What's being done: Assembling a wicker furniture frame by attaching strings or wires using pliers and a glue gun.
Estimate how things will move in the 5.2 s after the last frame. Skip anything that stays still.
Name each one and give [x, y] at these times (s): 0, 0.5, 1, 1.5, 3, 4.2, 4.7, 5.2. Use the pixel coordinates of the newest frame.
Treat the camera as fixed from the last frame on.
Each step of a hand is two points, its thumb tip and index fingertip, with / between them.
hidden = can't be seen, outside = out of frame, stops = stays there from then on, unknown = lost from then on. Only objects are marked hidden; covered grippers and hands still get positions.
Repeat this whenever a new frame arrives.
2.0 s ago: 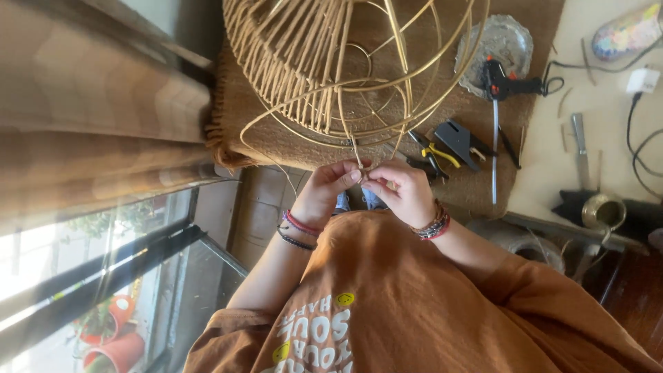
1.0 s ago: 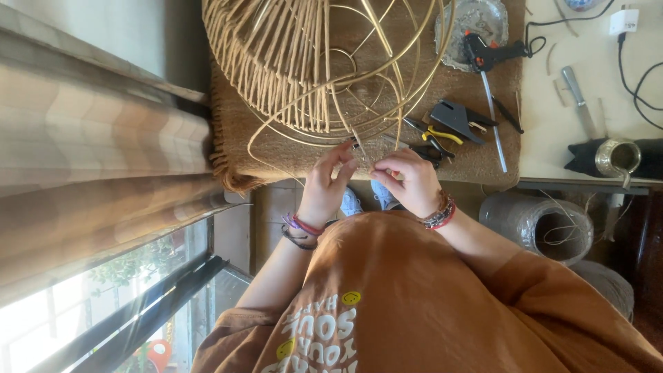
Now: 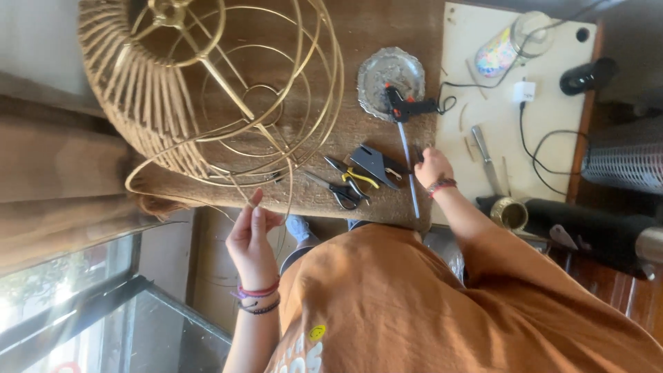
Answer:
black tweezers: [418, 153] [322, 208] [223, 240] [223, 228] [216, 220] [240, 215] [233, 218] [214, 221]
tan wicker cord: [247, 198] [244, 209] [236, 208] [233, 206] [224, 203] stops
left hand: [258, 212]/[260, 194] [250, 221]/[247, 208] [236, 222]/[236, 210] [233, 220]/[230, 210] [226, 218]/[225, 211] stops
right hand: [419, 163]/[425, 158] [337, 200]/[329, 188] [270, 231]/[258, 221] [276, 222]/[259, 213] [267, 206]/[257, 206] [275, 206]/[267, 201] [277, 206]/[263, 203] [266, 206]/[256, 205]

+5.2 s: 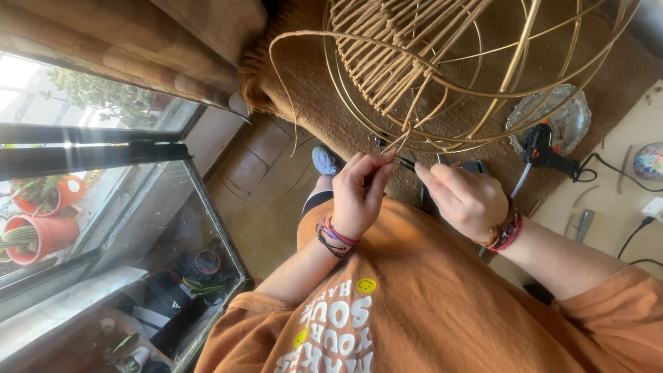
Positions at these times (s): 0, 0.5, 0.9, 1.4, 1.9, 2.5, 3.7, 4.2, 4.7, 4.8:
black tweezers: [413, 167] [433, 178] [424, 173] [431, 174] [430, 173] [432, 171] [425, 173] [421, 171] [429, 186] [426, 186]
tan wicker cord: [401, 146] [401, 151] [398, 153] [398, 149] [398, 146] [398, 147] [403, 151] [399, 152] [394, 164] [393, 163]
left hand: [391, 163]/[393, 157] [393, 168]/[391, 161] [393, 167]/[395, 161] [392, 166]/[393, 161] [394, 164]/[395, 161] [395, 167]/[395, 164] [397, 171]/[397, 165] [393, 169]/[395, 165] [388, 185]/[393, 172] [387, 184]/[392, 171]
right hand: [429, 175]/[417, 166] [433, 184]/[430, 171] [431, 181]/[427, 167] [429, 179]/[424, 169] [432, 175]/[423, 166] [432, 176]/[424, 167] [436, 182]/[431, 169] [438, 181]/[429, 173] [442, 194]/[437, 181] [439, 191]/[433, 180]

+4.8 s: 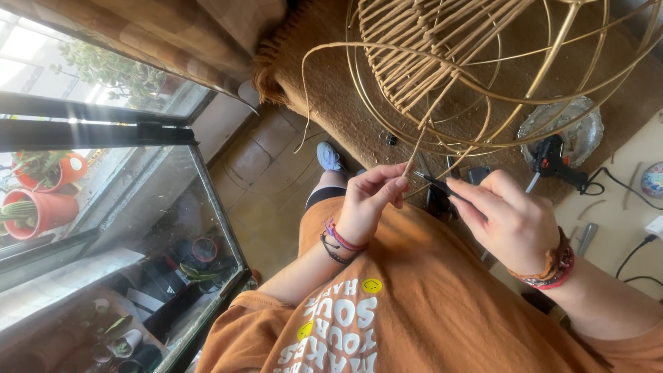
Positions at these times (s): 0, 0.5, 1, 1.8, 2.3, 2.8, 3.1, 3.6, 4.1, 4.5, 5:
black tweezers: [443, 186] [439, 183] [439, 182] [434, 176] [434, 177] [434, 176] [442, 184] [440, 183] [441, 183] [446, 187] [445, 187]
tan wicker cord: [410, 162] [412, 162] [416, 158] [417, 152] stops
right hand: [456, 193]/[451, 181] [451, 192]/[446, 178] [455, 191]/[447, 179] [455, 185]/[439, 177] [455, 191]/[441, 181] [455, 186]/[441, 178] [444, 194]/[443, 181] [440, 193]/[440, 182] stops

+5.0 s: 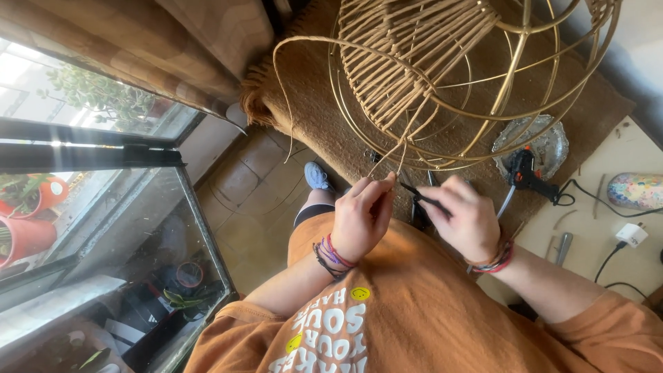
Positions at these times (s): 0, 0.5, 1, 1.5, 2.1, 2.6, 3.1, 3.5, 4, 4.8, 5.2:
black tweezers: [426, 199] [425, 200] [424, 200] [412, 190] [422, 192] [420, 193] [404, 184] [414, 193] [404, 184] [418, 190] [490, 195]
tan wicker cord: [400, 166] [399, 167] [395, 168] [394, 169] [390, 168] [389, 168] [388, 169] [382, 173] [385, 173] [402, 176] [386, 174]
left hand: [391, 192]/[394, 185] [389, 192]/[393, 185] [388, 193]/[390, 184] [387, 194]/[390, 185] [384, 194]/[387, 185] [380, 194]/[383, 181] [381, 194]/[382, 182] [379, 194]/[378, 187] [381, 194]/[379, 193] [395, 192]/[395, 191] [382, 188]/[385, 189]
right hand: [424, 202]/[418, 191] [421, 203]/[416, 191] [419, 201]/[416, 191] [420, 198]/[413, 188] [418, 197]/[414, 187] [414, 199]/[412, 187] [422, 194]/[411, 186] [409, 198]/[408, 188] [419, 189]/[410, 186] [440, 205]/[424, 193] [493, 207]/[502, 195]

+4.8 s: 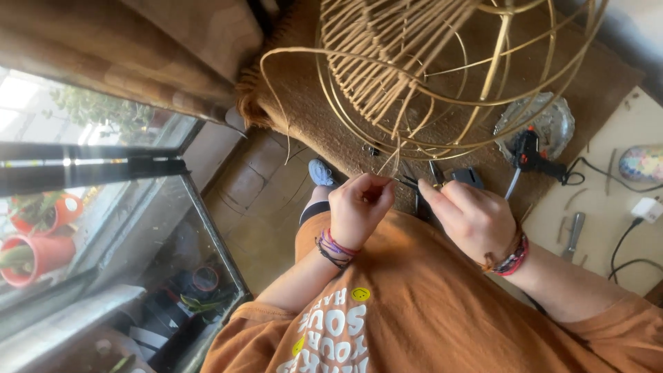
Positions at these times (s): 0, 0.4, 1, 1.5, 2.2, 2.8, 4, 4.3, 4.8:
black tweezers: [413, 182] [493, 180] [493, 188] stops
black stapler: [466, 178] [466, 178] [466, 191] [461, 194] [467, 206] [408, 188] [406, 189] [437, 198] [478, 205]
tan wicker cord: [396, 169] [380, 168] [381, 168] [381, 166] [377, 169] [379, 165] [376, 167] [376, 168] [384, 168]
left hand: [390, 185]/[390, 185] [377, 182]/[379, 183] [380, 183]/[380, 186] [380, 180]/[378, 186] [375, 180]/[369, 189] [373, 183]/[370, 182] [372, 182]/[371, 179] [377, 180]/[377, 170] [384, 183]/[384, 172]
right hand: [435, 196]/[418, 185] [496, 192]/[505, 179] [464, 223]/[489, 190] [446, 219]/[478, 206] [454, 225]/[449, 213] [406, 204]/[407, 179] [404, 203]/[406, 178] [431, 210]/[437, 188] [464, 219]/[493, 223]

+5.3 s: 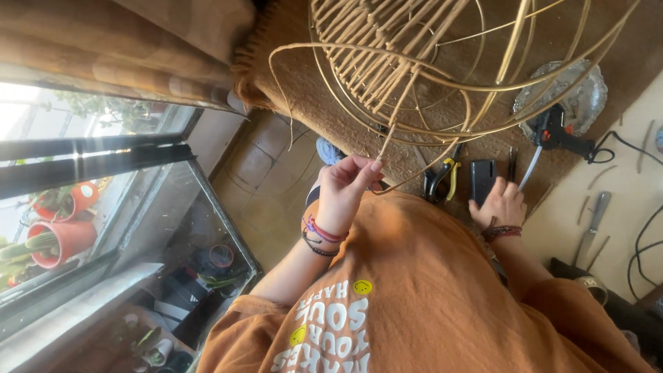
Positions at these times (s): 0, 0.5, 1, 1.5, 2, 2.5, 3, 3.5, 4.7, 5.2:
yellow-handled pliers: [450, 169] [450, 169] [446, 160] [444, 158] [467, 178] [406, 180] [397, 180] stops
left hand: [381, 164]/[381, 167] [379, 163]/[374, 172] [381, 170]/[375, 172] [376, 176]/[370, 180] [376, 183]/[371, 183] [377, 183]/[372, 183] [374, 184]/[370, 188] [374, 191]/[370, 195] [374, 169]/[370, 180] [373, 170]/[369, 178]
right hand: [471, 205]/[501, 181] [437, 181]/[463, 172] [429, 163]/[462, 168] [422, 163]/[460, 160] [462, 197]/[447, 195] [415, 192]/[400, 192] [397, 182]/[380, 170] [400, 183]/[382, 178] [383, 175]/[380, 184] [390, 173]/[383, 178]

